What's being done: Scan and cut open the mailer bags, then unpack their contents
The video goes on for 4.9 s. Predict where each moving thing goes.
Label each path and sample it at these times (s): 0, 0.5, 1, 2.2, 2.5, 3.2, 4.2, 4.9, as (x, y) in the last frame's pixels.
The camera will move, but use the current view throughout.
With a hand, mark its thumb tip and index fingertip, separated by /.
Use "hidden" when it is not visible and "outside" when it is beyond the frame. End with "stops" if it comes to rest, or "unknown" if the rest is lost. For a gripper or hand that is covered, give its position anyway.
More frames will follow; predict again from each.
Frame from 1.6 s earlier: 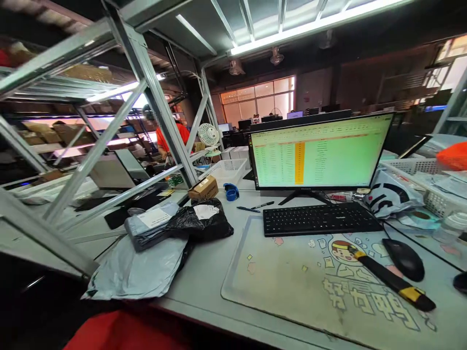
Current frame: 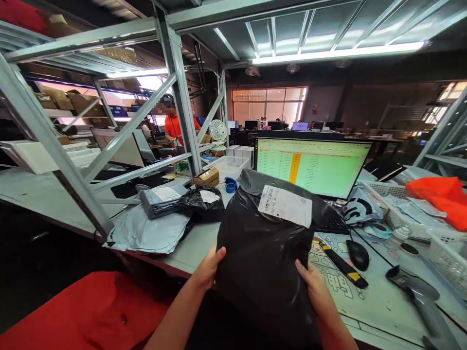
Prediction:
black mailer bag with white shipping label: (266, 258) (264, 291) (265, 281) (277, 279) (275, 275) (274, 277) (265, 246) (270, 249)
black and yellow utility knife: (340, 263) (340, 263) (340, 263) (340, 263) (340, 263) (333, 252) (356, 255) (329, 197)
gray handheld barcode scanner: (421, 299) (421, 299) (419, 296) (425, 292) stops
left hand: (226, 246)/(230, 235) (245, 249)/(242, 243) (310, 294)/(307, 267) (237, 259)/(237, 254) (232, 253)/(232, 258) (230, 252)/(227, 260) (242, 225)/(238, 229) (253, 219)/(251, 223)
right hand: (296, 260)/(286, 260) (369, 332)/outside (407, 288)/(416, 293) unknown

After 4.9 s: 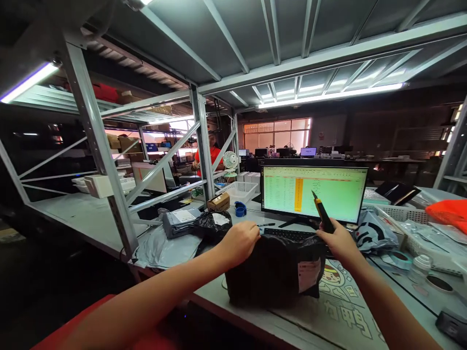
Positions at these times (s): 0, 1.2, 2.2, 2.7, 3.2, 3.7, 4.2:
black mailer bag with white shipping label: (274, 267) (271, 268) (268, 275) (274, 270) (273, 276) (265, 284) (263, 277)
black and yellow utility knife: (324, 216) (282, 264) (281, 267) (377, 253) (356, 266) (327, 285) hidden
left hand: (257, 237)/(256, 241) (249, 241)/(243, 249) (248, 248)/(250, 257) (250, 254)/(249, 259) (248, 261)/(249, 265) (243, 270)/(241, 277) (226, 263)/(225, 270)
right hand: (318, 229)/(320, 228) (287, 279)/(293, 268) (286, 280)/(291, 267) (370, 259)/(379, 254) unknown

